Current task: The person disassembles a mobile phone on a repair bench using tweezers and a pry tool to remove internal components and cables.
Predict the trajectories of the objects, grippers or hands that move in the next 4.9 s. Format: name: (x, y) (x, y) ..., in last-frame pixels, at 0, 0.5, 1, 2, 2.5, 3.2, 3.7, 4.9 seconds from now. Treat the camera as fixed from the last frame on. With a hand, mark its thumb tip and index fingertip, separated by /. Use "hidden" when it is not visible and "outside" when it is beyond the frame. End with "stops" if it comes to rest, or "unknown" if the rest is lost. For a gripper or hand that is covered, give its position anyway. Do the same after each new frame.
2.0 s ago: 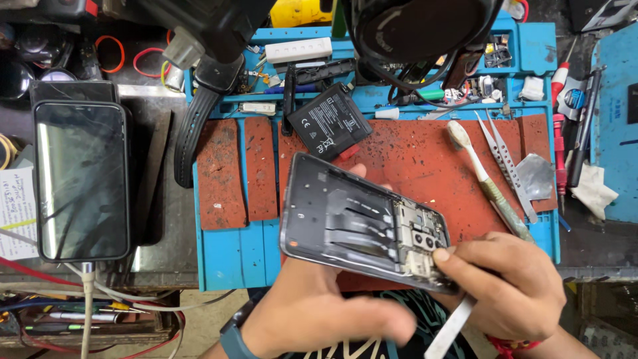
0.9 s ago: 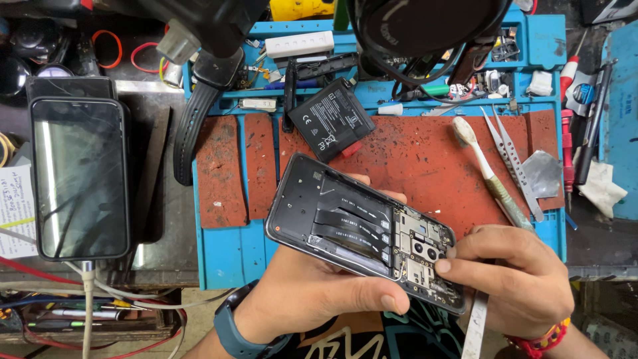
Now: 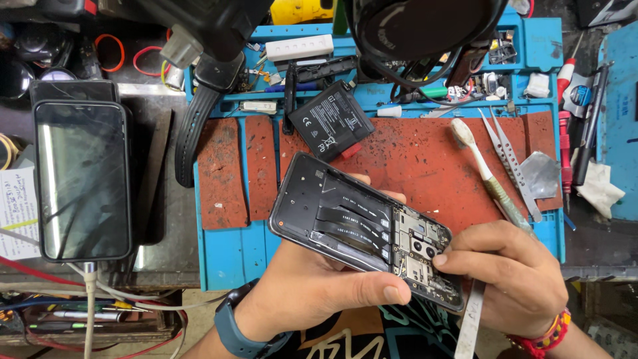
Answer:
opened smartphone with exposed circuit board: (367, 233) (366, 232) (367, 231) (370, 232) (361, 220) (359, 215) (351, 215) (385, 229)
long plain steel tweezers: (476, 300) (474, 304) (478, 304) (478, 311) (454, 306) (453, 298) (471, 273) (496, 280)
left hand: (399, 294)/(378, 193) (398, 288)/(374, 190) (400, 285)/(388, 205) (397, 281)/(376, 196) (402, 258)/(411, 244) (394, 245)/(403, 237) (372, 245)/(358, 175) (408, 301)/(414, 259)
right hand: (443, 270)/(445, 252) (445, 277)/(444, 255) (447, 275)/(449, 253) (442, 298)/(446, 256) (438, 282)/(434, 259) (428, 275)/(427, 254) (449, 244)/(456, 230) (463, 263)/(472, 235)

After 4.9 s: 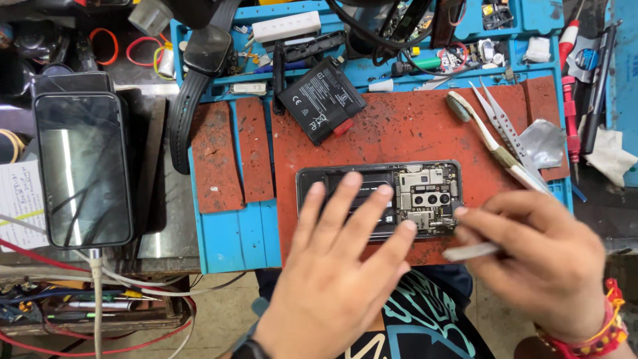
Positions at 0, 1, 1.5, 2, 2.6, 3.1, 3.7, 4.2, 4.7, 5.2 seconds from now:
long plain steel tweezers: (493, 247) (467, 250) (464, 255) (468, 257) (456, 256) (476, 261) (579, 254) (513, 249) (498, 244) (484, 254)
left hand: (405, 271)/(407, 227) (403, 255)/(404, 213) (405, 253)/(406, 217) (401, 251)/(405, 214) (397, 252)/(406, 213) (413, 247)/(401, 178) (418, 246)/(405, 171) (415, 244)/(401, 173) (417, 244)/(403, 170) (417, 241)/(395, 172)
right hand: (461, 233)/(467, 204) (440, 254)/(442, 212) (442, 246)/(436, 213) (439, 237)/(437, 211) (433, 252)/(424, 213) (445, 228)/(450, 214) (527, 232)/(537, 223) (448, 210)/(472, 211) (440, 210)/(466, 213) (432, 220)/(455, 222)

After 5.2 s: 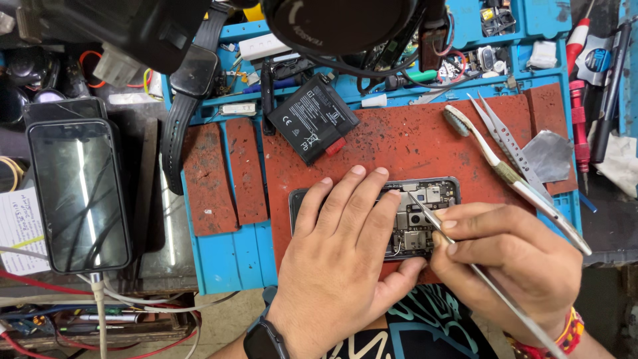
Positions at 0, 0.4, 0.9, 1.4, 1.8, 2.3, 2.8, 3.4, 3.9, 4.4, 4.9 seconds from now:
long plain steel tweezers: (488, 281) (490, 273) (503, 274) (502, 272) (500, 271) (499, 270) (516, 272) stops
left hand: (417, 264)/(392, 193) (418, 264)/(404, 192) (418, 264)/(413, 193) (420, 265)/(409, 191) (421, 267)/(413, 192) (422, 266)/(411, 192) (422, 261)/(418, 189) (428, 259)/(418, 187) stops
right hand: (433, 241)/(457, 245) (437, 235)/(466, 243) (447, 225)/(473, 237) (449, 228)/(475, 240) (448, 230)/(475, 239) (448, 232)/(475, 241) (459, 223)/(486, 239) (455, 224)/(480, 234) stops

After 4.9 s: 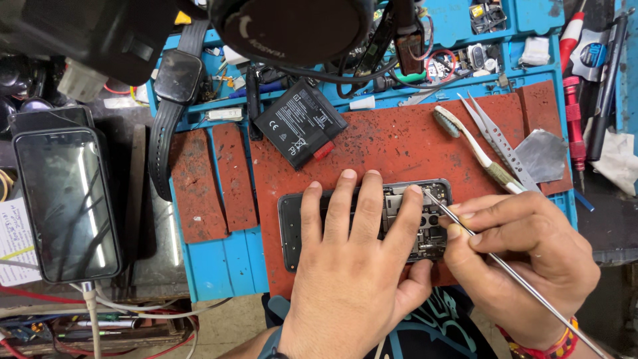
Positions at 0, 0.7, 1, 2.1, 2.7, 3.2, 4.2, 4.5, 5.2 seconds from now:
opened smartphone with exposed circuit board: (366, 224) (368, 224) (369, 225) (368, 225) (369, 225) (366, 226) (382, 247) (381, 249) (382, 257)
long plain steel tweezers: (512, 274) (508, 269) (490, 251) (477, 239) (483, 237) (483, 234) (527, 278) (528, 279) (522, 289)
left hand: (423, 263)/(414, 192) (424, 264)/(412, 192) (426, 269)/(416, 192) (426, 274)/(409, 194) (423, 270)/(406, 192) (422, 268)/(409, 192) (442, 253)/(430, 219) (444, 254)/(432, 225) (450, 261)/(437, 239)
right hand: (452, 226)/(479, 238) (466, 227)/(485, 235) (473, 215)/(445, 195) (452, 225)/(429, 188) (459, 212)/(431, 190) (460, 212)/(435, 189) (453, 233)/(473, 209) (454, 237)/(473, 220) (454, 247)/(466, 225)

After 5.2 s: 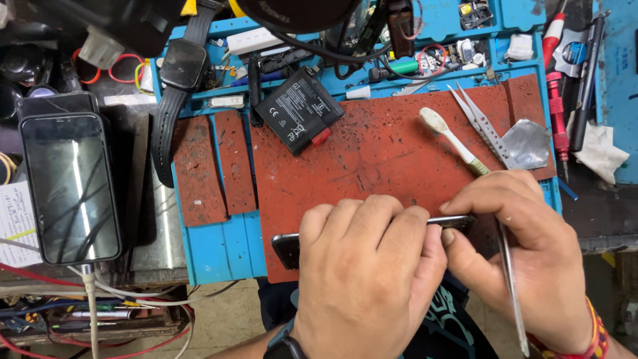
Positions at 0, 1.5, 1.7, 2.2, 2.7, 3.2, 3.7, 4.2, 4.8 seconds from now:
opened smartphone with exposed circuit board: (373, 239) (375, 252) (375, 253) (375, 256) (375, 257) (367, 246) (355, 233) stops
long plain steel tweezers: (507, 269) (519, 273) (520, 275) (520, 278) (518, 279) (497, 263) (469, 249) (505, 267) (506, 255)
left hand: (437, 239)/(424, 217) (436, 259)/(422, 240) (437, 257)/(420, 245) (440, 261)/(425, 240) (441, 270)/(427, 244) (375, 242)/(373, 169) (362, 229)/(361, 181) (394, 257)/(376, 195) (394, 251)/(376, 201)
right hand: (443, 232)/(454, 210) (451, 258)/(456, 236) (455, 262)/(455, 239) (454, 264)/(455, 242) (455, 263)/(456, 244) (436, 233)/(447, 210) (427, 218)/(430, 189) (480, 230)/(462, 198) (451, 241)/(471, 238)

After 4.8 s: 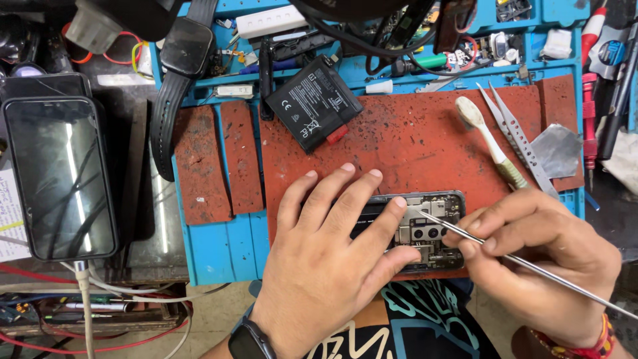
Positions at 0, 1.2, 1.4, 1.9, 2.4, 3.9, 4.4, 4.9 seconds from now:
long plain steel tweezers: (528, 265) (519, 264) (522, 265) (522, 265) (522, 270) (577, 246) (567, 251) (554, 256)
left hand: (414, 258)/(396, 204) (408, 251)/(401, 206) (407, 253)/(401, 205) (410, 253)/(402, 203) (411, 253)/(403, 205) (399, 285)/(400, 231) (391, 318)/(390, 270) (389, 291)/(395, 265)
right hand: (469, 247)/(492, 245) (456, 241)/(481, 242) (461, 239)/(490, 246) (457, 237)/(484, 245) (457, 240)/(484, 246) (541, 226)/(569, 229) (519, 226)/(544, 231) (502, 228)/(528, 231)

